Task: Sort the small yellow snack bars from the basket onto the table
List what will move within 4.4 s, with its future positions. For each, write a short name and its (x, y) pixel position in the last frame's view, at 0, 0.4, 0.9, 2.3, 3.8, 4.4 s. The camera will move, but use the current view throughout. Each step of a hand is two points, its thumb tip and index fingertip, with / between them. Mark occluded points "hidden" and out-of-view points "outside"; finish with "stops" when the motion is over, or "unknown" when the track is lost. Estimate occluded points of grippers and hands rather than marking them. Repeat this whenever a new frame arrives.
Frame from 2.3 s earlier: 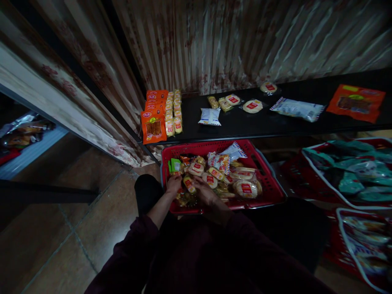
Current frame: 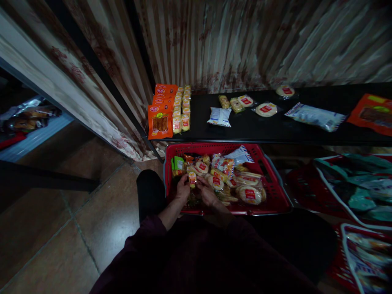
left hand: (193, 183)/(191, 174) (192, 183)/(190, 173) (190, 184)/(189, 177) (193, 181)/(190, 175) (189, 178)/(189, 176) (185, 181)/(186, 181)

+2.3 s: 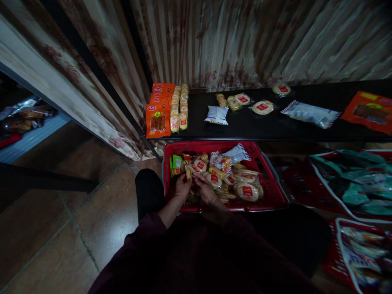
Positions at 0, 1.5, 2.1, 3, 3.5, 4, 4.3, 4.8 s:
small yellow snack bar with red label: (189, 173) (186, 173) (186, 176) (187, 176) (189, 176) (190, 176) (189, 173) (189, 163)
left hand: (191, 179)/(189, 174) (187, 177)/(187, 174) (184, 180)/(184, 179) (186, 178)/(185, 179) (188, 180)/(185, 180) (191, 181)/(187, 177) (190, 179)/(186, 173) (188, 170)/(185, 165)
right hand: (194, 180)/(194, 175) (194, 180)/(192, 175) (193, 180)/(191, 176) (188, 182)/(188, 176) (188, 183)/(190, 176) (192, 180)/(192, 175) (192, 179)/(190, 175) (191, 168)/(191, 164)

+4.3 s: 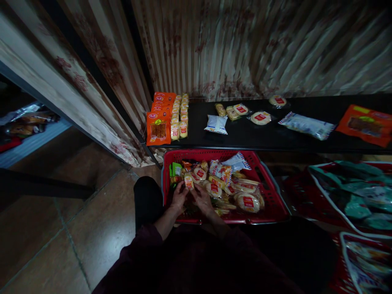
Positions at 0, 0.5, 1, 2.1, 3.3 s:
small yellow snack bar with red label: (189, 181) (188, 171) (186, 147) (185, 135) (185, 132)
left hand: (189, 187)/(185, 181) (187, 178)/(185, 173) (184, 153)/(184, 150) (183, 141)/(183, 135) (183, 139)/(182, 131)
right hand: (191, 188)/(190, 184) (190, 176)/(190, 172) (188, 151)/(188, 146) (188, 139)/(188, 135) (187, 137)/(188, 129)

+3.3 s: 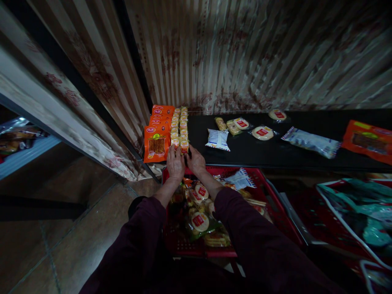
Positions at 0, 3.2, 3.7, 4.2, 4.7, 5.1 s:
left hand: (182, 156)/(181, 147) (189, 199)/(192, 196) (191, 202)/(190, 191) (191, 199)/(191, 187) (191, 197)/(191, 186) (190, 198)/(188, 191)
right hand: (187, 154)/(187, 145) (190, 201)/(190, 197) (195, 200)/(193, 195) unknown

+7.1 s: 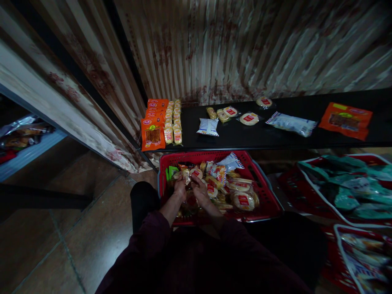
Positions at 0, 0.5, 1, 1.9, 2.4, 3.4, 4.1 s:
small yellow snack bar with red label: (187, 176) (187, 175) (189, 174) (188, 169) (190, 168) (193, 167) (196, 170)
left hand: (188, 179)/(187, 174) (187, 175)/(186, 172) (188, 174)/(186, 174) (190, 174)/(187, 171) (191, 172)/(188, 171) (192, 172)/(190, 169) (194, 175)/(193, 170)
right hand: (191, 183)/(190, 176) (191, 181)/(190, 175) (191, 178)/(190, 172) (192, 176)/(189, 169) (195, 175)/(192, 168) (197, 174)/(194, 168) (196, 173)/(196, 170)

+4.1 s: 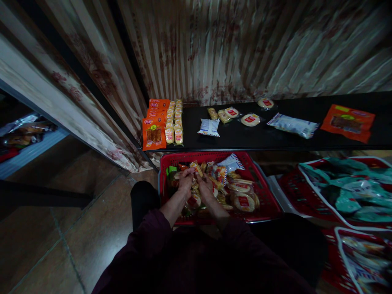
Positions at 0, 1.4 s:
small yellow snack bar with red label: (197, 170) (198, 153)
left hand: (194, 175)/(194, 171) (194, 162)/(195, 155)
right hand: (197, 173)/(197, 170) (199, 159)/(199, 155)

